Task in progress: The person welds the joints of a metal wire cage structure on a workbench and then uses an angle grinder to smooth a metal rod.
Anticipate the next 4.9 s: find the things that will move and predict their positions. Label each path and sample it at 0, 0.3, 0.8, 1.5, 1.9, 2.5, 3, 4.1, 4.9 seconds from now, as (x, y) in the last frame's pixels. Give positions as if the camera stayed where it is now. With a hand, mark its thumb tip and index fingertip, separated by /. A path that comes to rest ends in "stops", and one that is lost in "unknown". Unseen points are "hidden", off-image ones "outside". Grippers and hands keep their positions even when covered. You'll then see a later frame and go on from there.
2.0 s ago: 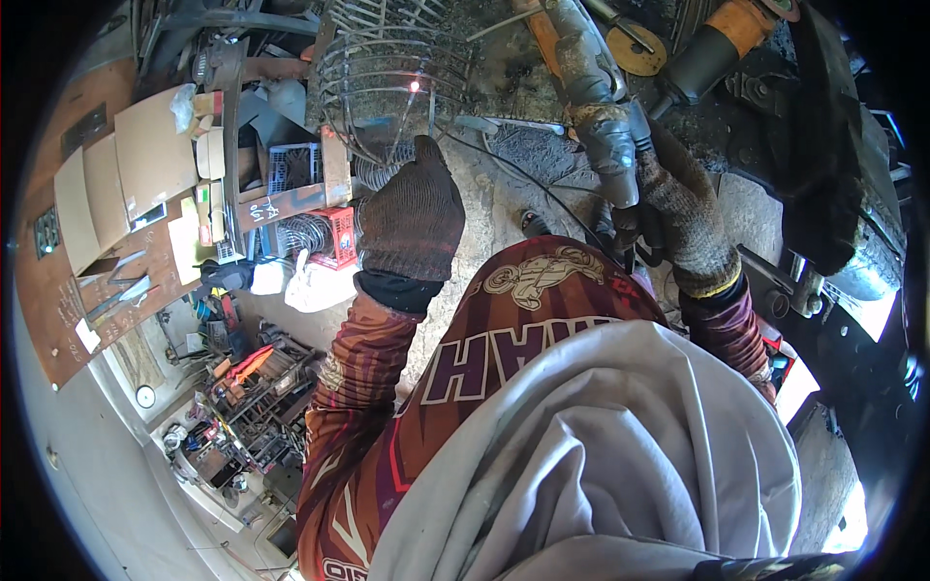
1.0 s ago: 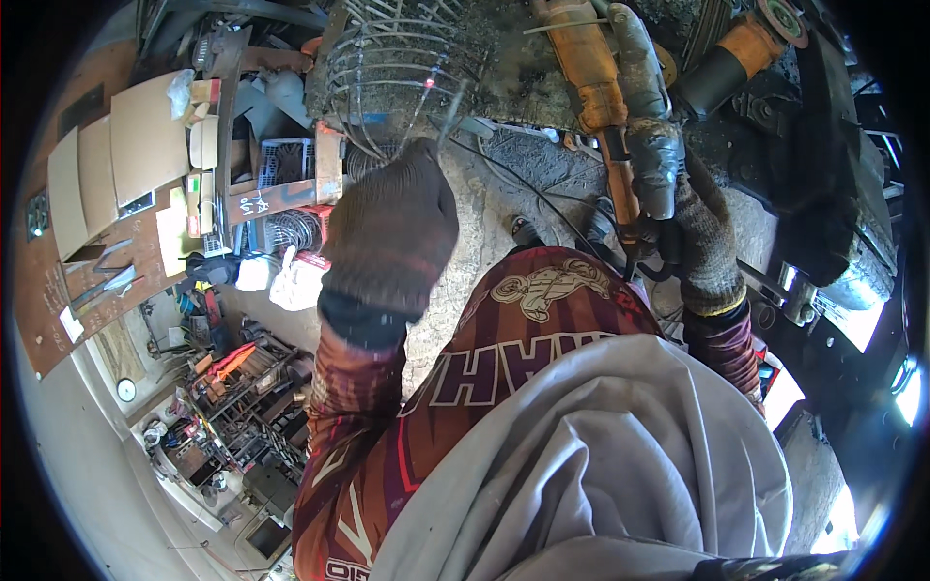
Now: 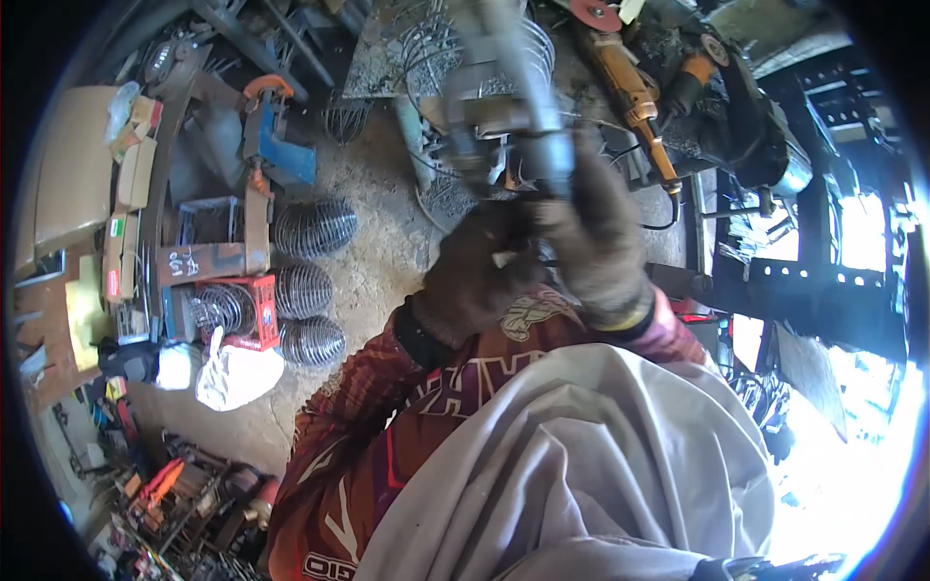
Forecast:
welding electrode holder with electrode: (532, 102) (291, 200) (311, 149) (330, 64) (374, 50) (389, 65) (373, 59) (366, 62) (383, 56)
short thin metal rod: (440, 131) (361, 143) (385, 92) (493, 81) (468, 92) (426, 82) (428, 85) (428, 85) (441, 99)
left hand: (536, 265)/(525, 209) (377, 242)/(401, 205) (371, 211)/(384, 188) (350, 120)/(354, 97) (368, 104)/(390, 90) (386, 113)/(404, 89) (380, 107)/(392, 88) (375, 111)/(386, 95) (355, 109)/(376, 99)
right hand: (545, 203)/(571, 138) (373, 247)/(367, 186) (393, 138)/(368, 148) (485, 125)/(493, 118) (457, 138)/(481, 127) (432, 115)/(443, 97) (427, 125)/(444, 101) (427, 116)/(453, 105) (440, 134)/(462, 130)

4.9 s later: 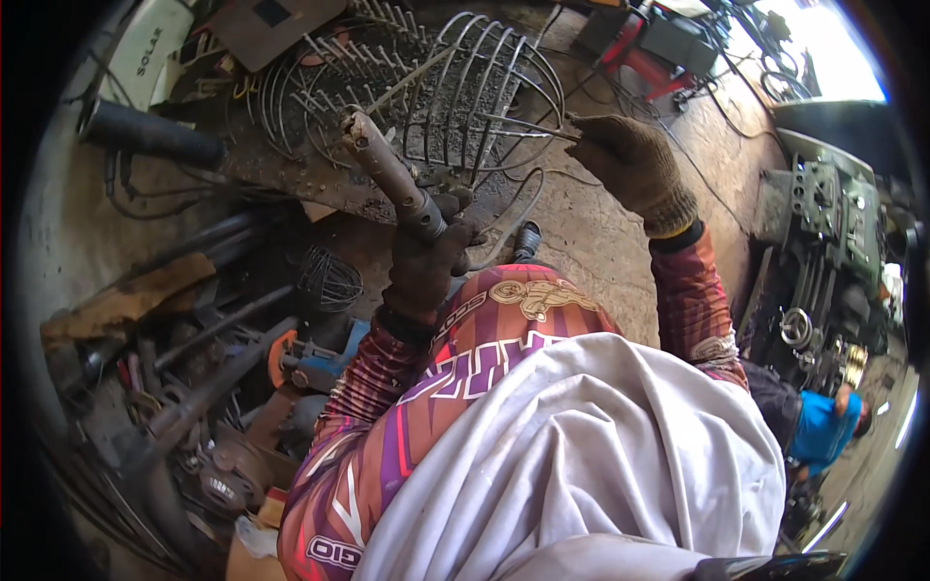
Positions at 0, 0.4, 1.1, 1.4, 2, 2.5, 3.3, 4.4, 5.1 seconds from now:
welding electrode holder with electrode: (395, 180) (397, 168) (391, 168) (397, 168) (400, 165) (381, 213) (399, 238) (400, 230) (406, 228)
left hand: (464, 230)/(455, 204) (459, 222)/(454, 199) (463, 208)/(449, 183) (463, 202)/(452, 183) (474, 201)/(461, 183) (450, 251)/(439, 238) (454, 272)/(444, 261) (451, 271)/(428, 256) (455, 274)/(434, 249)

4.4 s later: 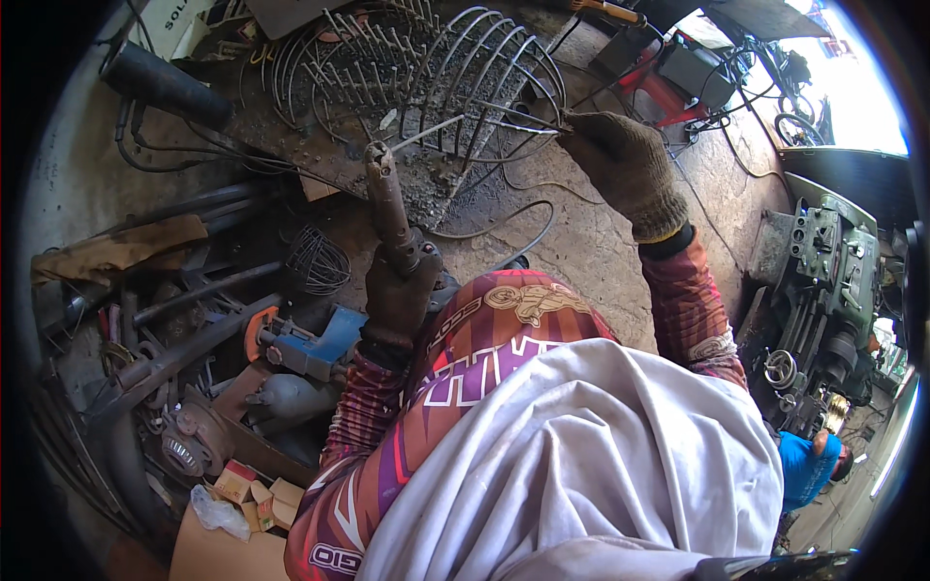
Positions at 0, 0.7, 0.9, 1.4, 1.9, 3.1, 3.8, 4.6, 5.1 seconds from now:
welding electrode holder with electrode: (389, 212) (395, 211) (395, 210) (422, 136) (418, 136) (397, 209) (409, 204) (390, 204) (400, 201)
left hand: (435, 259)/(414, 242) (438, 262)/(421, 236) (437, 261)/(422, 239) (481, 185)/(461, 165) (477, 178)/(458, 170) (438, 253)/(423, 248) stops

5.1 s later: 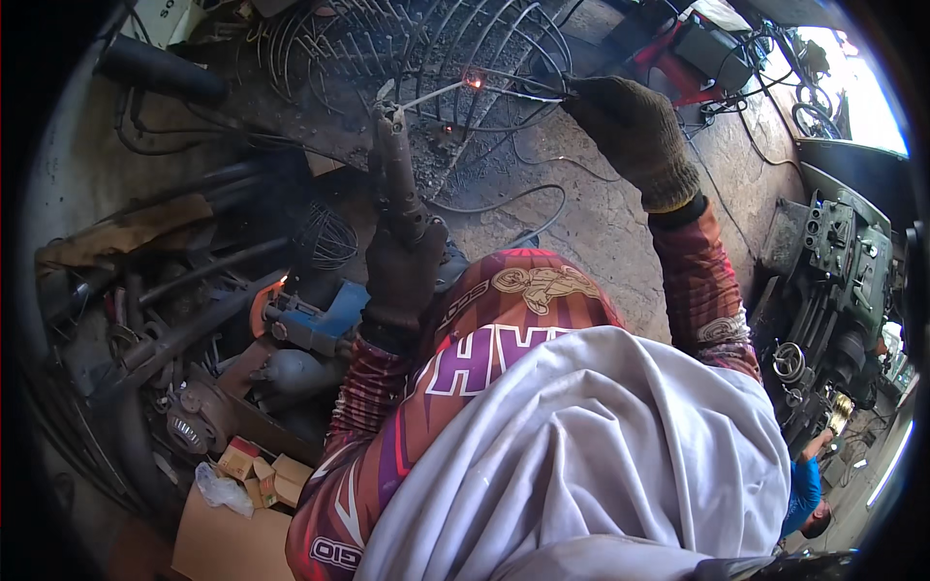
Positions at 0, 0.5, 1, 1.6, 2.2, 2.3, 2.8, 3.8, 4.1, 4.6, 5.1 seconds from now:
welding electrode holder with electrode: (398, 174) (400, 174) (401, 173) (392, 175) (402, 174) (404, 174) (406, 176) (401, 174) (394, 177) (381, 181) (367, 186)
left hand: (439, 227)/(425, 223) (446, 235)/(433, 212) (438, 227)/(433, 225) (434, 230)/(425, 225) (438, 231)/(422, 218) (438, 232)/(424, 218) (437, 229)/(428, 210) (438, 231)/(417, 215) (444, 234)/(431, 212) (433, 232)/(418, 215) (422, 233)/(407, 218)

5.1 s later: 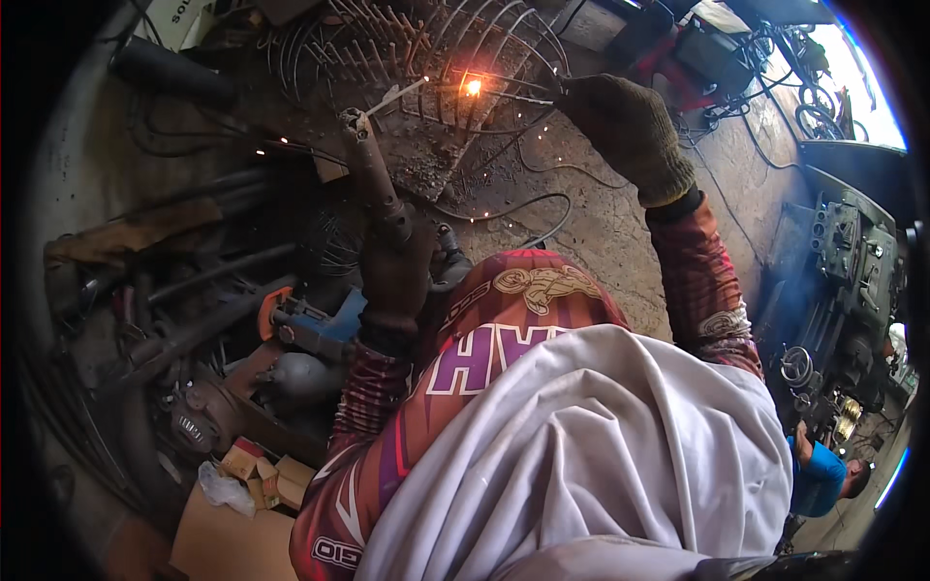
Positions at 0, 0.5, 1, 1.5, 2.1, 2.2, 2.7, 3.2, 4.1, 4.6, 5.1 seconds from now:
welding electrode holder with electrode: (376, 182) (370, 182) (372, 181) (369, 182) (367, 185) (368, 184) (380, 174) (388, 173) (415, 168) (414, 168) hidden
short thin metal rod: (517, 97) (519, 114) (492, 115) (497, 119) (491, 120) (494, 120) (493, 119) (517, 96) (522, 95) (521, 95) hidden
left hand: (429, 228)/(415, 213) (423, 227)/(407, 210) (425, 225)/(410, 210) (422, 228)/(408, 212) (423, 234)/(407, 219) (425, 233)/(409, 220) (431, 228)/(414, 211) (436, 228)/(422, 208) (451, 222)/(435, 216) (450, 220)/(435, 214) (448, 222)/(434, 207)
right hand: (569, 107)/(564, 92) (576, 147)/(578, 129) (531, 152)/(528, 131) (548, 152)/(541, 132) (533, 159)/(527, 139) (540, 157)/(533, 138) (543, 162)/(536, 141) (557, 121)/(564, 98) (565, 121)/(566, 101) (564, 121)/(564, 99) (574, 129)/(571, 101)

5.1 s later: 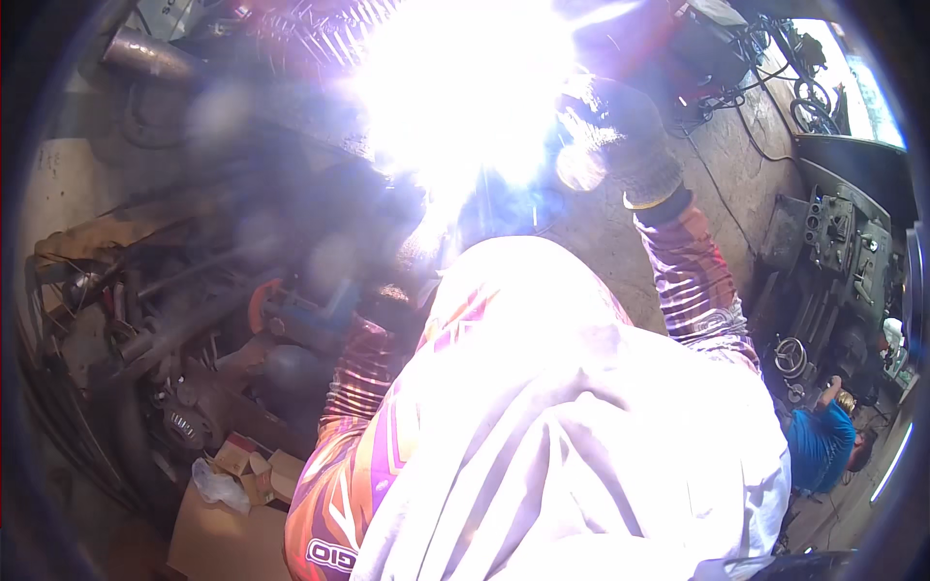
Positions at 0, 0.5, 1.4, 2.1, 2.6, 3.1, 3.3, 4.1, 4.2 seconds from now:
welding electrode holder with electrode: hidden hidden (371, 164) (375, 164) (368, 165) (355, 172) (344, 203) (376, 179) (396, 146)
short thin metal rod: hidden hidden (525, 83) (482, 107) (505, 108) (542, 126) (612, 113) hidden hidden
left hand: (440, 209)/(424, 194) (440, 211)/(425, 199) (421, 215)/(409, 212) (420, 213)/(408, 206) (417, 215)/(402, 196) (415, 215)/(396, 196) (415, 231)/(393, 214) (456, 217)/(425, 196) (475, 195)/(446, 168)
right hand: (569, 114)/(566, 86) (570, 114)/(564, 85) (571, 118)/(565, 96) (521, 144)/(520, 125) (555, 139)/(545, 120) (598, 159)/(598, 133) (632, 157)/(625, 156) outside outside

